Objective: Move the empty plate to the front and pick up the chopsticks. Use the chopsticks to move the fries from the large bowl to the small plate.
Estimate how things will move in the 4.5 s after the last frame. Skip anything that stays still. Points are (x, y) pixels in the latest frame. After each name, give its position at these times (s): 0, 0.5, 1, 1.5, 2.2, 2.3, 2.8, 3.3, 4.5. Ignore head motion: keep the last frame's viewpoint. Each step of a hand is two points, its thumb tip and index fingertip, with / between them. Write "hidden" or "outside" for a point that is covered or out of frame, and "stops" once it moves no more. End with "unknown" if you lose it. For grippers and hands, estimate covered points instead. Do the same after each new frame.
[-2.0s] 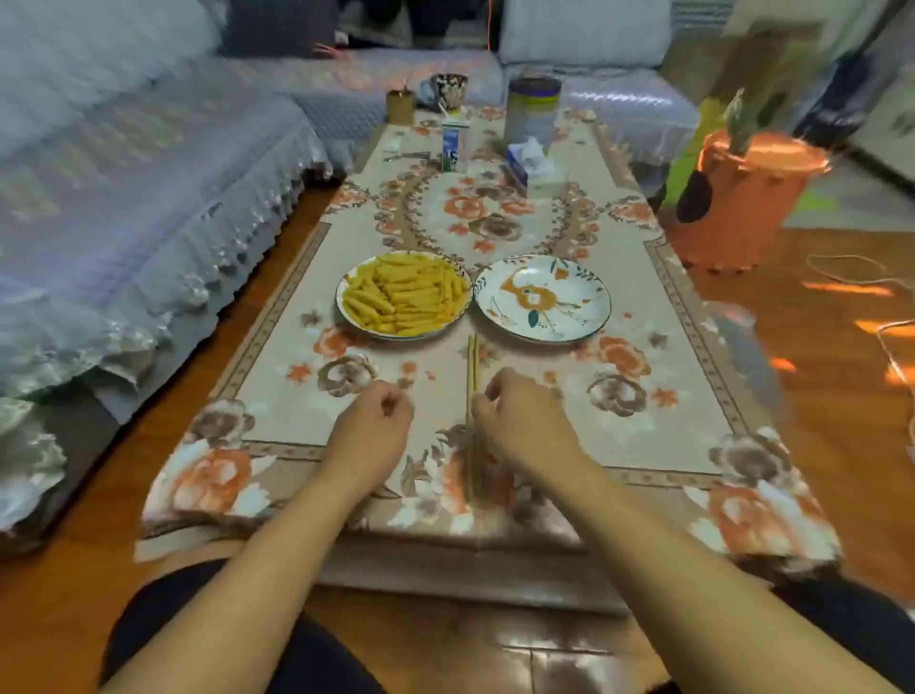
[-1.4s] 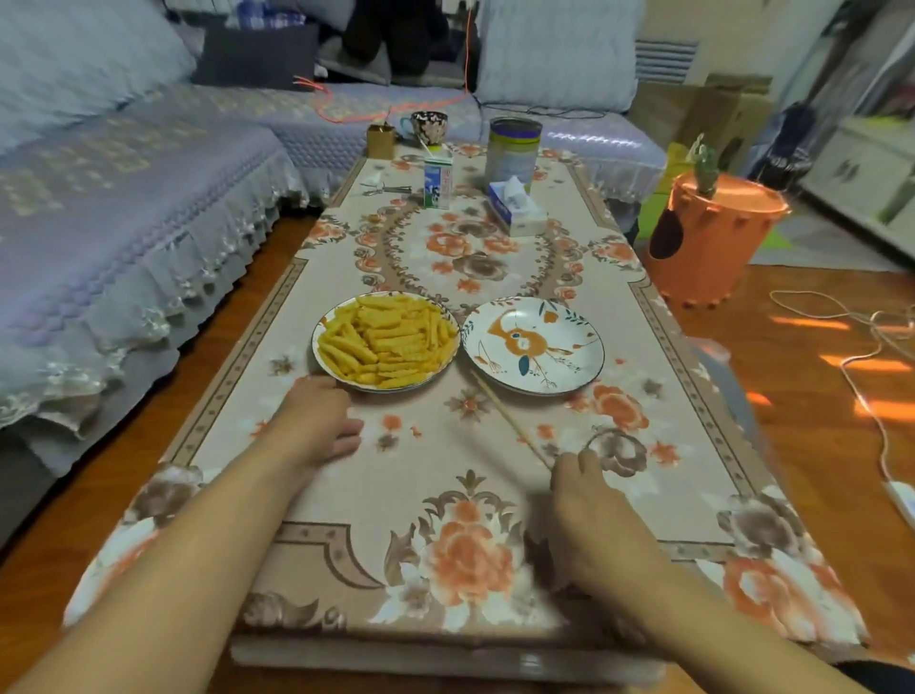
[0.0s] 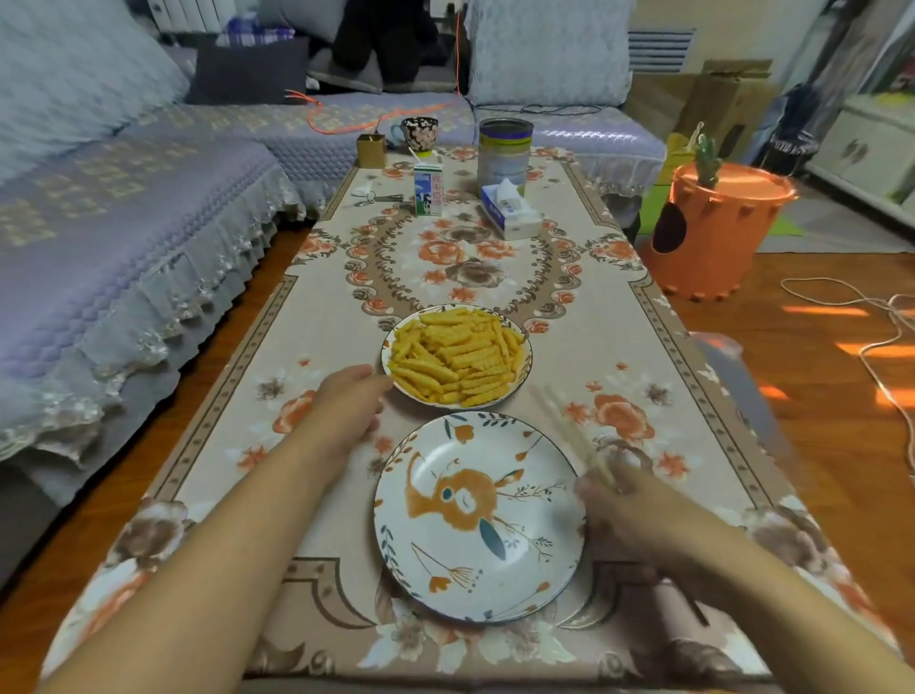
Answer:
wooden chopsticks: (608, 484) (414, 409) (536, 324) (510, 367) (594, 414) (598, 413) (603, 400) (595, 357) (589, 357)
left hand: (389, 380)/(398, 377) (378, 369)/(446, 360) (364, 403)/(384, 418) (381, 445)/(376, 480) (361, 466)/(356, 499) (367, 459)/(380, 482) (356, 467)/(371, 498) (375, 398)/(391, 451) (385, 412)/(387, 461)
right hand: (580, 473)/(586, 486) (475, 424)/(447, 409) (542, 295)/(512, 309) (506, 335)/(487, 356) (598, 368)/(577, 402) (609, 362)/(580, 399) (614, 354)/(579, 385) (597, 326)/(568, 342) (587, 327)/(565, 341)

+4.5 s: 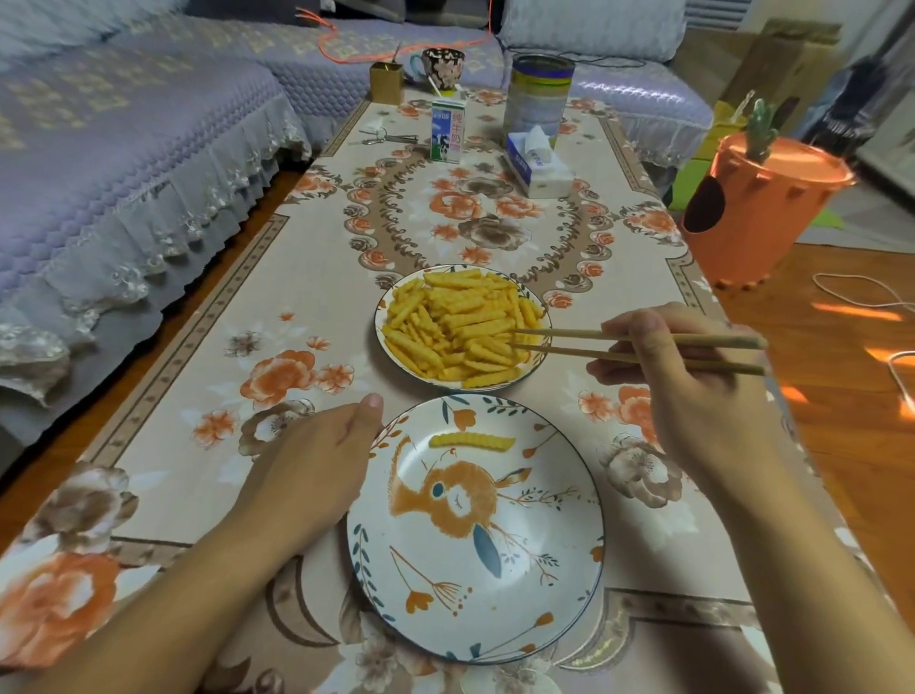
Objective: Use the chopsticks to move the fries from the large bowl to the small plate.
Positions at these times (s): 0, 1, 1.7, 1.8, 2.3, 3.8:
wooden chopsticks: (639, 348) (641, 347) (672, 340) (657, 368) (623, 390) (611, 399)
crinkle-cut fry: hidden hidden (481, 375) (457, 457) (463, 462) (467, 451)
right hand: (643, 308)/(606, 324) (656, 299)/(609, 324) (708, 277)/(635, 327) (672, 290)/(615, 358) (617, 324)/(585, 383) (587, 340)/(560, 394)

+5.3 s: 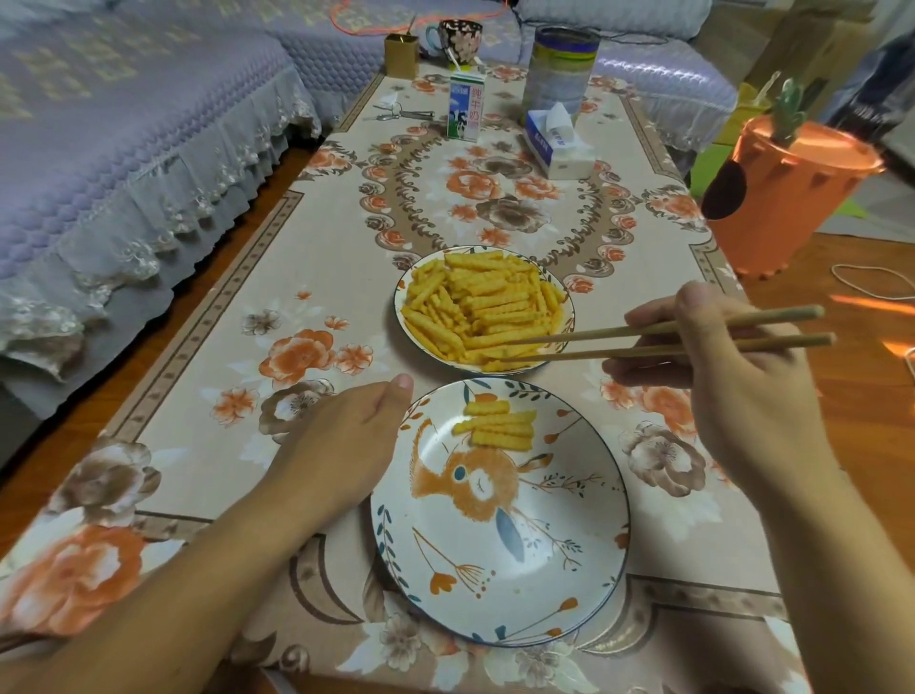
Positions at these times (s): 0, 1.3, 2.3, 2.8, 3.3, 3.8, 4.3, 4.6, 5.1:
wooden chopsticks: (672, 339) (670, 339) (680, 347) (652, 319) (710, 417) (690, 426) (536, 299) (591, 307) (689, 501)
crinkle-cut fry: hidden (519, 345) (490, 409) stops
crinkle-cut fry: hidden hidden hidden (509, 360) (520, 484) (500, 462) (509, 467) stops
crinkle-cut fry: hidden hidden hidden hidden hidden hidden hidden (453, 369) (492, 494)
left hand: (403, 370)/(400, 423) (403, 366)/(402, 421) (406, 367)/(399, 424) (409, 367)/(396, 429) (409, 377)/(398, 437) (414, 380)/(409, 429) (403, 364)/(398, 419) (371, 380)/(352, 426) (364, 425)/(367, 466)
right hand: (692, 283)/(633, 319) (685, 292)/(639, 316) (695, 289)/(644, 326) (661, 262)/(620, 303) (711, 345)/(672, 404) (710, 362)/(666, 404) (532, 247)/(508, 287) (606, 225)/(564, 294) (719, 411)/(658, 461)

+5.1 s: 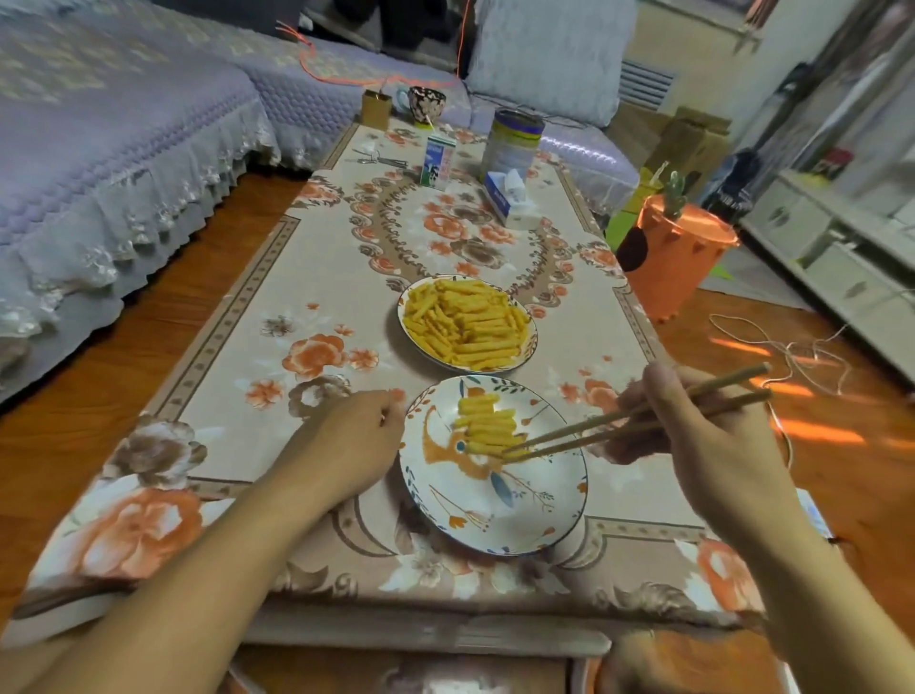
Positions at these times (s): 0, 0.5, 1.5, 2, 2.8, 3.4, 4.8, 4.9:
wooden chopsticks: (636, 419) (622, 337) (661, 340) (605, 418) (583, 324) (534, 318) (569, 419) (594, 409)
long crinkle-cut fry: hidden hidden (521, 436) (494, 464) (496, 456) stops
left hand: (396, 402)/(396, 435) (386, 419)/(390, 451) (410, 379)/(398, 414) (417, 377)/(402, 414) (412, 382)/(398, 419) (400, 381)/(379, 421) (398, 405)/(391, 442) (393, 408)/(383, 446)
right hand: (651, 364)/(617, 402) (643, 292)/(607, 328) (653, 258)/(625, 327) (600, 351)/(585, 402) (594, 283)/(574, 310) (531, 279)/(523, 305) (563, 356)/(554, 403) (587, 350)/(578, 394)

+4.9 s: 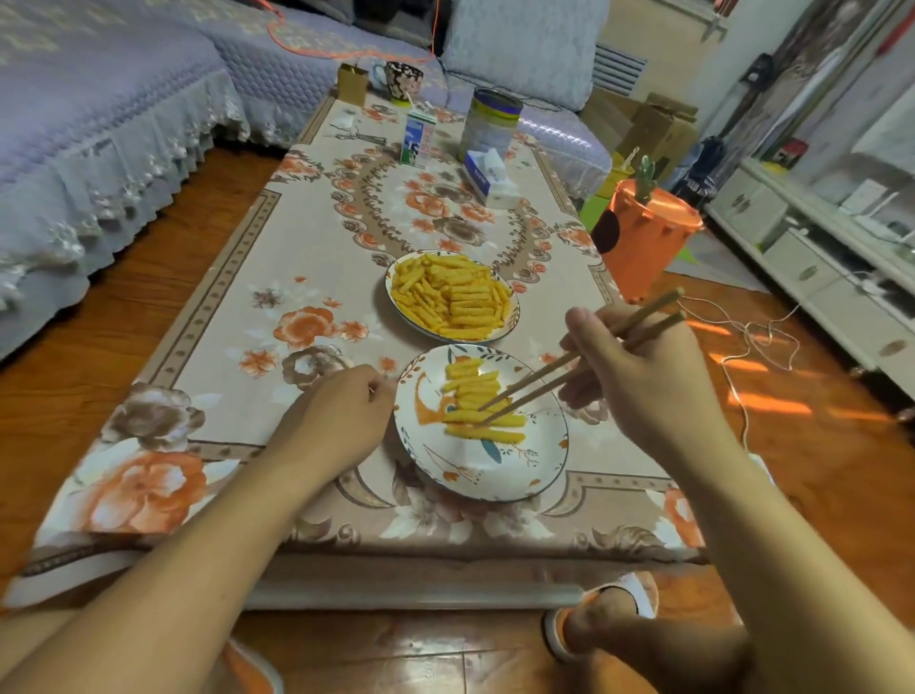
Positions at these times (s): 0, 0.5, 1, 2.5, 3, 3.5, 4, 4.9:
wooden chopsticks: (579, 362) (580, 366) (568, 279) (612, 394) (606, 290) (605, 288) (652, 379) (572, 276)
crinkle-cut fry: hidden hidden hidden hidden (478, 324) (491, 342) (506, 443) (501, 446)
left hand: (388, 373)/(380, 408) (391, 358)/(393, 368) (362, 367)/(367, 368) (370, 382)/(374, 404) (403, 378)/(391, 382) (398, 371)/(390, 382) stops
right hand: (573, 308)/(565, 350) (576, 312)/(566, 351) (579, 247)/(561, 267) (616, 350)/(602, 386) (626, 257)/(595, 281) (624, 244)/(599, 278) (660, 334)/(631, 372) (588, 231)/(564, 266)

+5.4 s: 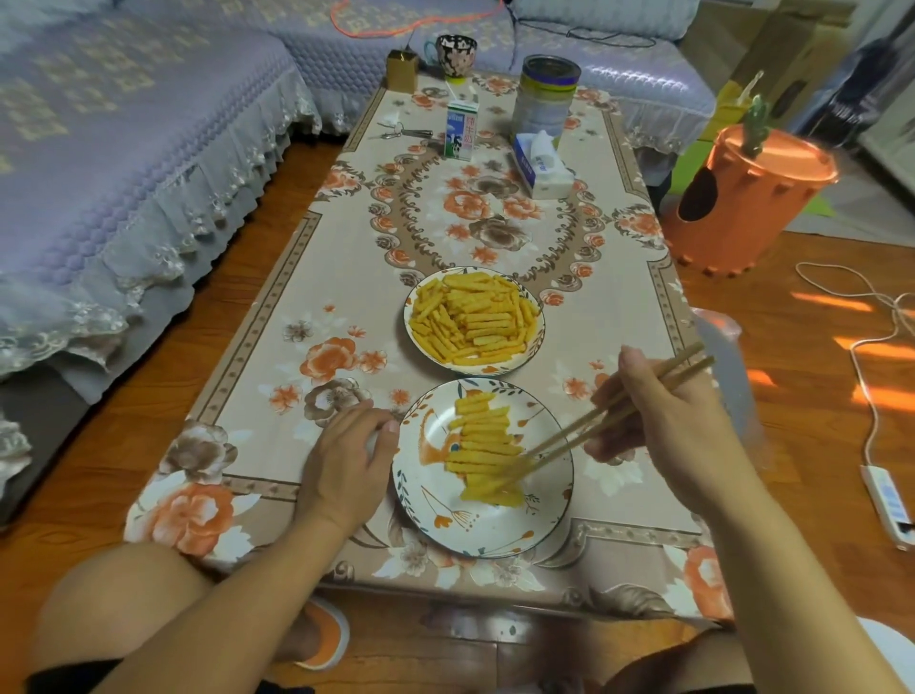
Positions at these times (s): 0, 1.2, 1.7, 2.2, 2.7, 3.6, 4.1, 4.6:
wooden chopsticks: (608, 416) (598, 308) (569, 318) (586, 315) (591, 320) (595, 331) (557, 319) (572, 465)
crinkle-cut fry: hidden hidden (494, 346) (484, 346) (488, 345) (492, 517) stops
crinkle-cut fry: hidden hidden hidden hidden hidden hidden (480, 359) (477, 533)
right hand: (626, 349)/(599, 402) (620, 267)/(591, 292) (588, 273)/(569, 301) (606, 269)/(582, 299) (617, 274)/(582, 311) (616, 296)/(585, 322) (572, 268)/(550, 311) (569, 399)/(560, 450)

